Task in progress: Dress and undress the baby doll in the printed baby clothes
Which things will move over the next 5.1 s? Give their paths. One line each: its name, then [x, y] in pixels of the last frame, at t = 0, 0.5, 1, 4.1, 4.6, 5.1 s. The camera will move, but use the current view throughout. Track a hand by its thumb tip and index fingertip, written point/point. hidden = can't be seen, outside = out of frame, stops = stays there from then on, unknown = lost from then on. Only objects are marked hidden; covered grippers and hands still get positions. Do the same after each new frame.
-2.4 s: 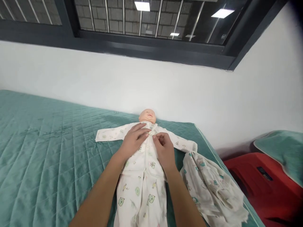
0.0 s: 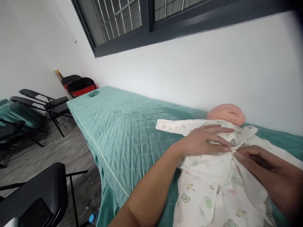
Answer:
white printed baby shirt: [220, 161] [221, 164] [219, 164] [281, 189] stops
left hand: [233, 150]/[232, 151] [239, 158]/[239, 154] [234, 156]/[243, 156] unknown

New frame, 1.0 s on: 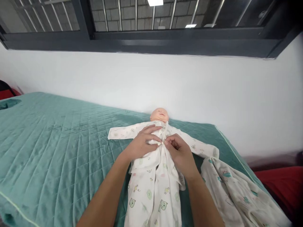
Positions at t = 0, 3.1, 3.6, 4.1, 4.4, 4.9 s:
baby doll: [158, 153] [158, 153] [158, 153] [158, 153] [158, 153] [155, 147]
white printed baby shirt: [156, 153] [188, 156] [188, 156] [188, 156] [184, 142] [135, 149]

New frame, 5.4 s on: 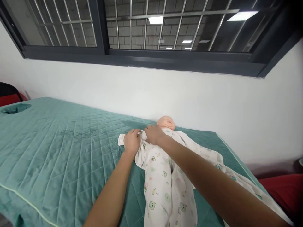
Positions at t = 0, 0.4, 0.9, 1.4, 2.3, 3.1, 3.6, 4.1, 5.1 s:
baby doll: [166, 151] [169, 151] [174, 151] [170, 156] [164, 148] [163, 142] [157, 138] [153, 133] [161, 139]
white printed baby shirt: [141, 151] [142, 152] [146, 151] [142, 155] [188, 160] [190, 168] [188, 166] [187, 161] [205, 164]
left hand: [137, 135]/[141, 131] [135, 134]/[139, 131] [134, 136]/[138, 133] [140, 137]/[142, 128] [141, 138]/[142, 128] [191, 148]/[191, 147] [186, 141]/[188, 137] [183, 137]/[185, 132] [159, 131]/[159, 130]
right hand: [147, 139]/[146, 133] [147, 136]/[147, 133] [154, 133]/[154, 131] [146, 136]/[143, 132] [195, 143]/[193, 141] [197, 145]/[195, 144] [203, 146]/[201, 144] [204, 145]/[203, 143] [182, 142]/[183, 135]

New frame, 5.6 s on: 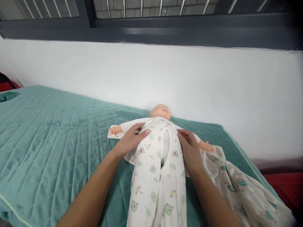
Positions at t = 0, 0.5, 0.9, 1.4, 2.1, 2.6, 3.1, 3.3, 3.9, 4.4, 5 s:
white printed baby pants: [159, 175] [158, 179] [157, 181] [157, 187] [155, 203] [153, 207] [153, 209] [155, 209] [156, 213] [152, 220] [149, 208]
left hand: [149, 130]/[148, 126] [153, 131]/[151, 120] [154, 135]/[151, 127] [152, 137]/[155, 135] [146, 141]/[146, 142] [141, 157]/[139, 156] [140, 157]/[140, 153] [145, 152]/[145, 149] [144, 177]/[141, 180] [145, 176]/[142, 171] [142, 167]/[140, 164]
right hand: [178, 133]/[178, 131] [171, 135]/[176, 125] [166, 141]/[173, 125] [166, 143]/[170, 132] [168, 150]/[171, 149] [169, 153]/[170, 153] [170, 175]/[174, 176] [174, 168]/[176, 165] [173, 167]/[175, 163] [172, 212]/[175, 217] [161, 199]/[166, 183]

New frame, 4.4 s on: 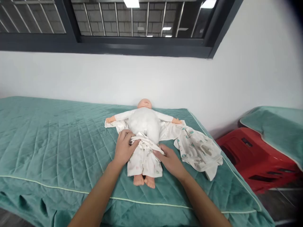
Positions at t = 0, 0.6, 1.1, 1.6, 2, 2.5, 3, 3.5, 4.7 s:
white printed baby pants: [144, 156] [142, 148] [143, 156] [140, 159] [144, 166] [142, 201] [115, 224] [128, 195] [89, 154]
left hand: [138, 139]/[136, 138] [135, 135]/[134, 135] [136, 163]/[132, 144] [136, 175]/[133, 162] [139, 179]/[134, 166] outside/[136, 189] outside/[96, 198] [101, 159]/[99, 148] [70, 104]/[70, 89]
right hand: [154, 149]/[157, 154] [148, 144]/[151, 140] [149, 159]/[151, 160] [141, 179]/[146, 162] [146, 178]/[152, 167] [149, 208]/[156, 191] outside/[151, 195] [162, 165]/[179, 151] [58, 148]/[75, 101]

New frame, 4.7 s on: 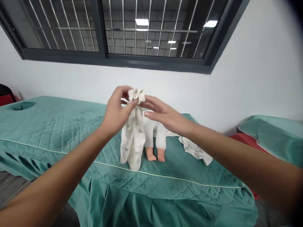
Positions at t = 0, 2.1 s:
white printed baby shirt: [171, 132] [157, 131]
white printed baby pants: [133, 131] [128, 142]
left hand: [138, 101]/[135, 94] [119, 124]/[126, 123]
right hand: [144, 115]/[138, 99] [153, 117]/[156, 116]

